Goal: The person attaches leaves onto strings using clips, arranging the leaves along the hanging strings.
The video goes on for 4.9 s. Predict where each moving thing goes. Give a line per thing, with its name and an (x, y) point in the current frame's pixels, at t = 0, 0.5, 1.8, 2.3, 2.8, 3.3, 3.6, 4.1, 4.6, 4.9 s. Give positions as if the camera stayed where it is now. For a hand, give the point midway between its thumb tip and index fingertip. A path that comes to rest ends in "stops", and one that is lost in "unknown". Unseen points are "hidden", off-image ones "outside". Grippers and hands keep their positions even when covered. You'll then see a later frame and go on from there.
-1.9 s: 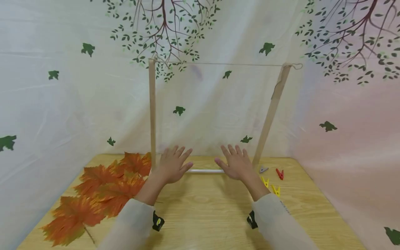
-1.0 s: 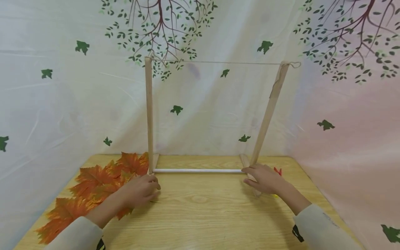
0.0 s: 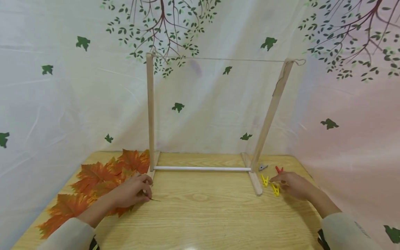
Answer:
orange maple leaf: (110, 188) (111, 188) (124, 204) (129, 193) (151, 165) (161, 153) (173, 150) (180, 135) (181, 120) (180, 116)
yellow clothespin: (276, 190) (275, 188) (272, 175) (257, 164) (242, 142) (234, 124) (227, 111) (211, 84) (195, 58) (189, 50)
left hand: (152, 200) (152, 198) (158, 182) (164, 166) (170, 141) (174, 127) (178, 119) (180, 100) (181, 84) (181, 78)
right hand: (275, 185) (275, 189) (269, 174) (258, 161) (244, 140) (235, 121) (227, 108) (212, 82) (194, 55) (188, 44)

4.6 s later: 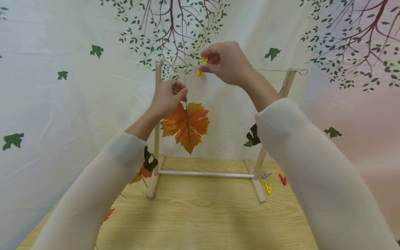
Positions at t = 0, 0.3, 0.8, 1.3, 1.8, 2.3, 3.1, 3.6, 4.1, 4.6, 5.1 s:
orange maple leaf: (187, 124) (187, 120) (186, 119) (183, 118) (182, 118) (181, 118) (180, 116) (179, 114) (180, 112) (182, 116) (184, 121)
yellow clothespin: (202, 67) (197, 59) (190, 56) (187, 62) (187, 60) (186, 60) (186, 64) stops
left hand: (187, 90) (187, 85) (187, 80) (184, 79) (183, 79) (183, 79) (182, 77) (183, 78) (183, 78) (182, 80) (182, 93)
right hand: (200, 64) (195, 54) (190, 49) (189, 53) (190, 52) (188, 52) (188, 57) (188, 57) (186, 56) (185, 53) (190, 59)

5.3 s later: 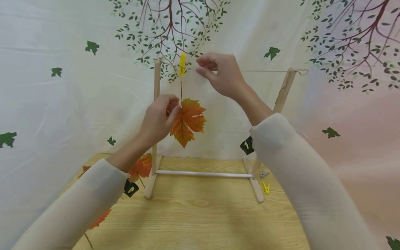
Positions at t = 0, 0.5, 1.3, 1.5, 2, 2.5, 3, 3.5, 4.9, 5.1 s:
orange maple leaf: (100, 219) (100, 219) (100, 219) (100, 219) (100, 219) (95, 204) (99, 205) (107, 213) (145, 203) (156, 199)
yellow clothespin: (266, 188) (266, 188) (266, 188) (266, 188) (266, 188) (266, 188) (265, 186) (266, 187) (272, 179) (272, 177)
left hand: (180, 104) (160, 136) (123, 187) (114, 203) (99, 220) (95, 230) (109, 224) (124, 212) (154, 179) (160, 175)
right hand: (198, 67) (229, 91) (263, 141) (269, 151) (270, 173) (267, 179) (265, 182) (261, 182) (268, 173) (268, 172)

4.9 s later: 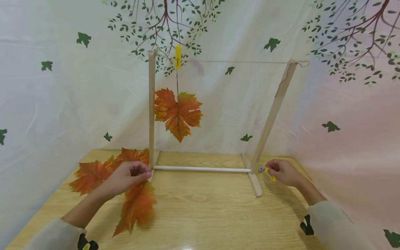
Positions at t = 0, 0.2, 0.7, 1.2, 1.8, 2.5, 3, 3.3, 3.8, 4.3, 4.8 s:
orange maple leaf: (136, 206) (148, 200) (171, 190) (188, 163) (195, 132) (202, 119) (202, 117) (203, 115) stops
yellow clothespin: (271, 174) (270, 173) (261, 170) (251, 151) (244, 114) (223, 63) (211, 47) (206, 50) (205, 52) (203, 53) (203, 56)
left hand: (151, 176) (157, 171) (178, 164) (193, 139) (201, 106) (205, 91) (205, 88) (205, 87) (204, 86) stops
right hand: (267, 168) (266, 167) (258, 164) (248, 145) (242, 108) (222, 53) (211, 36) (207, 38) (205, 42) stops

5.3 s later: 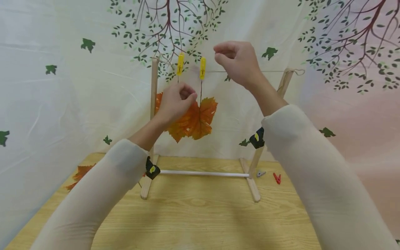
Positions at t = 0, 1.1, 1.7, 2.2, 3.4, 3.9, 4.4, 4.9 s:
orange maple leaf: (80, 175) (80, 175) (80, 175) (80, 175) (97, 172) (97, 172) (97, 173) (92, 177)
left hand: (196, 95) (147, 132) (118, 156) (113, 176) (114, 194) (115, 193) (116, 191) (119, 183)
right hand: (215, 52) (300, 68) (309, 118) (297, 144) (277, 173) (274, 173) (275, 174) (277, 174)

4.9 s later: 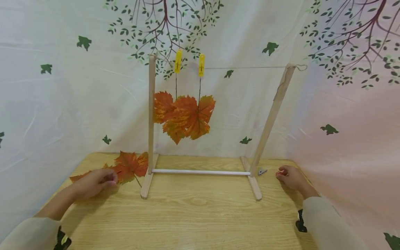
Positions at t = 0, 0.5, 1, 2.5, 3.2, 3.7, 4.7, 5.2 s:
orange maple leaf: (86, 179) (92, 202) (105, 196) (162, 175) (195, 152) (209, 142) (220, 120) (221, 116)
red clothespin: (281, 173) (283, 173) (283, 171) (264, 157) (258, 134) (253, 107) (237, 57) (232, 62)
left hand: (118, 183) (124, 178) (129, 172) (172, 151) (201, 126) (216, 116) (229, 91) (230, 86)
right hand: (279, 173) (282, 172) (278, 168) (263, 153) (256, 132) (252, 103) (238, 51) (234, 53)

